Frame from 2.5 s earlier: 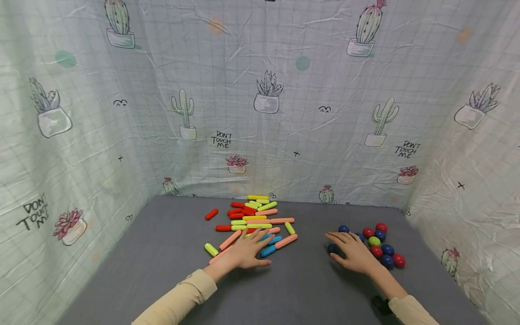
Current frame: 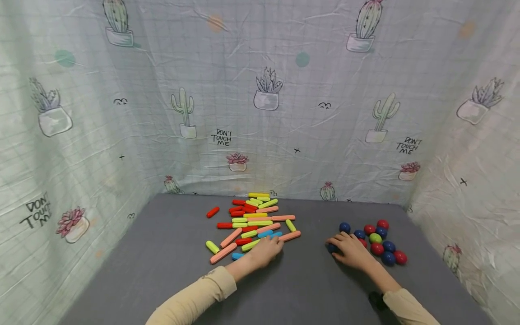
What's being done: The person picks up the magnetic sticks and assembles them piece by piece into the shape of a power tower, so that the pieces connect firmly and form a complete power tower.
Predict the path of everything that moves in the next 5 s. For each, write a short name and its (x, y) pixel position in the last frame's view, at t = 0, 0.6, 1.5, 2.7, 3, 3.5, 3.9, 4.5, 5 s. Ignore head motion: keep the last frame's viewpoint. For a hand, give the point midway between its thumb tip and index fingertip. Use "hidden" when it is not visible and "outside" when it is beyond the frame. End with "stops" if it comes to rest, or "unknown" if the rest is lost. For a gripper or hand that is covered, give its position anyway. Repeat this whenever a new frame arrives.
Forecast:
dark blue magnetic ball: (332, 247) (315, 246) (306, 256) (299, 251) (294, 256) (286, 258) (281, 259) (271, 262) (272, 263)
short blue magnetic stick: hidden (294, 251) (294, 255) (296, 268) (294, 271) (288, 280) (280, 275) stops
short blue magnetic stick: (277, 235) (277, 235) (277, 235) (277, 235) (277, 235) (273, 236) (277, 241) (284, 252) (284, 257)
left hand: (278, 249) (291, 254) (288, 258) (296, 268) (294, 271) (282, 274) (273, 269) stops
right hand: (328, 250) (309, 249) (299, 259) (296, 252) (290, 237) (267, 239) (266, 238) (277, 256) (286, 254)

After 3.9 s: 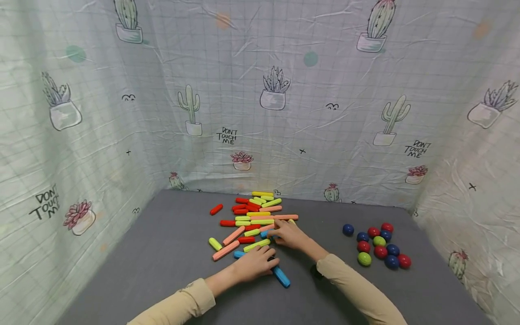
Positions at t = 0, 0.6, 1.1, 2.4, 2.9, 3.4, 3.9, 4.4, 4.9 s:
dark blue magnetic ball: (283, 261) (273, 263) (274, 264) (275, 263) hidden hidden hidden (273, 288) (273, 288)
short blue magnetic stick: (282, 277) (280, 278) (282, 279) (280, 283) (285, 279) (285, 282) stops
short blue magnetic stick: (279, 243) (286, 253) (287, 258) (286, 261) (286, 264) (284, 263) (284, 266) (281, 270) (277, 275)
dark blue magnetic ball: (348, 230) (348, 230) (348, 230) (305, 254) (299, 259) (294, 257) (290, 257) (285, 259) (280, 259)
left hand: (275, 270) (271, 266) (274, 266) (278, 273) (282, 275) (280, 281) (279, 285) (276, 290) (277, 286)
right hand: (269, 238) (280, 258) (289, 255) (302, 256) (295, 262) (291, 257) (306, 243) (273, 236) (271, 235)

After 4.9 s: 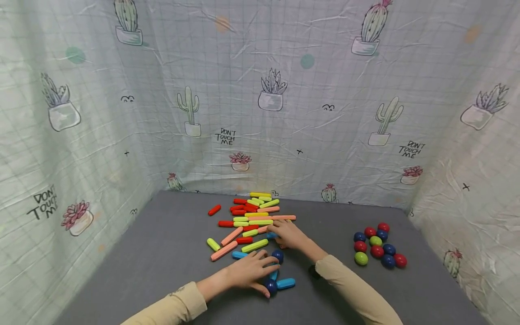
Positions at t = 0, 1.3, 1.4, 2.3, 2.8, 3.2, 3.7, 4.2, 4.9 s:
short blue magnetic stick: (271, 236) (290, 260) (290, 261) (288, 264) (291, 265) (289, 265) (291, 267) (292, 264) (288, 260)
lime green magnetic ball: (361, 258) (361, 258) (361, 258) (359, 257) (338, 262) (307, 269) (300, 273) (301, 271) (301, 265)
left hand: (275, 284) (275, 279) (275, 279) (282, 287) (291, 283) (292, 279) (292, 272) (289, 265) (283, 259)
right hand: (269, 235) (287, 263) (286, 263) (349, 256) (333, 266) (303, 273) (296, 277) (299, 276) (300, 269)

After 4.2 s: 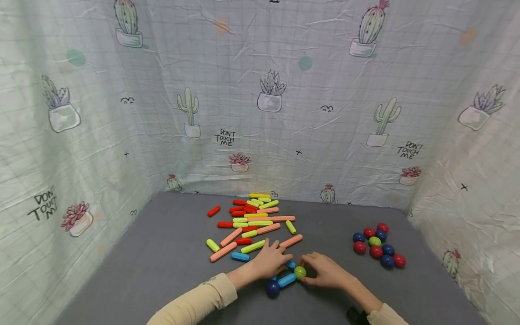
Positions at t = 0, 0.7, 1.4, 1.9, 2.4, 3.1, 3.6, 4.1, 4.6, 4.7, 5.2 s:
dark blue magnetic ball: (273, 290) (279, 289) (288, 286) stops
short blue magnetic stick: (287, 280) (290, 276) (294, 270) stops
lime green magnetic ball: (300, 272) (300, 265) (301, 258) stops
short blue magnetic stick: (241, 256) (241, 256) (244, 258) (251, 248) (272, 243) stops
short lime green magnetic stick: (291, 227) (291, 227) (291, 227) (291, 227) (291, 227) (291, 227) (290, 225) (299, 243) (302, 247) stops
left hand: (289, 266) (283, 260) (241, 259) (249, 250) (274, 244) (273, 254) (272, 253) (271, 253) (263, 242) (250, 242) (211, 248)
right hand: (298, 276) (299, 269) (300, 261) (300, 261) (300, 261) (295, 232) (290, 226) (296, 245) (300, 251) stops

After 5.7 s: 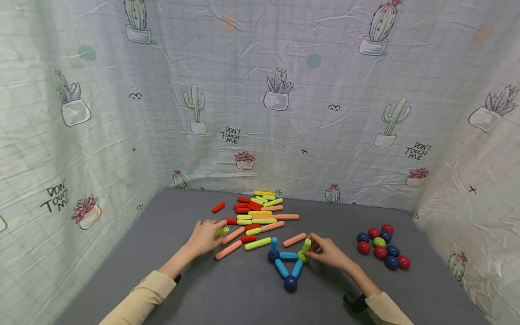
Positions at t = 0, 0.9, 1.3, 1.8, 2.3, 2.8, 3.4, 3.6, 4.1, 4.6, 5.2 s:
dark blue magnetic ball: (290, 283) (290, 283) (290, 283) (288, 282) (274, 270) (272, 267) (268, 261) stops
short blue magnetic stick: (297, 268) (297, 268) (297, 268) (299, 266) (288, 266) (287, 264) (281, 260) stops
short blue magnetic stick: (281, 268) hidden hidden hidden (278, 253) (278, 252) (275, 247) stops
dark blue magnetic ball: (273, 256) (273, 256) (273, 256) (274, 255) (280, 243) (281, 241) stops
short blue magnetic stick: (274, 245) (274, 245) (274, 245) (275, 243) (282, 233) (284, 231) stops
short lime green magnetic stick: (306, 246) (306, 246) (306, 247) (307, 247) (307, 254) (305, 256) (300, 256) stops
short lime green magnetic stick: (223, 232) (296, 274) (295, 274) (293, 273) (273, 259) (270, 256) (266, 249) stops
red magnetic ball: (363, 247) (363, 247) (363, 247) (360, 245) (328, 239) (311, 247) (305, 247) stops
dark blue magnetic ball: (362, 237) (362, 237) (362, 237) (362, 237) (362, 237) (362, 237) (367, 235) (365, 235) (299, 217) (288, 219) (289, 220)
long peach magnetic stick: (294, 239) (294, 239) (294, 239) (294, 239) (298, 238) (301, 237) (305, 238) (311, 227) stops
left hand: (223, 234) (297, 277) (295, 277) (293, 280) (273, 270) (269, 266) (264, 259) stops
right hand: (304, 251) (304, 251) (309, 249) (356, 248) (326, 242) (319, 236) (364, 233) (360, 235) (297, 220) (291, 223) (291, 232)

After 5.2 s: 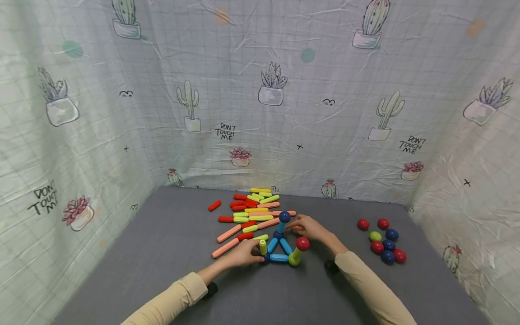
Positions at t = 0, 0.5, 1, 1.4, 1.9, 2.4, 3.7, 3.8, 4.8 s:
red magnetic ball: (363, 224) (363, 224) (354, 221) (297, 219) (267, 242) (270, 242) (270, 243) hidden hidden
long peach magnetic stick: (225, 247) (225, 247) (225, 247) (225, 247) (225, 247) (225, 247) (268, 235) (280, 241) (293, 255)
left hand: (263, 257) (264, 256) (267, 257) (269, 257) (271, 255) (271, 252) (263, 238) (272, 240) (288, 246)
right hand: (288, 229) (312, 210) (344, 219) (290, 223) (262, 247) (274, 243) (302, 246) stops

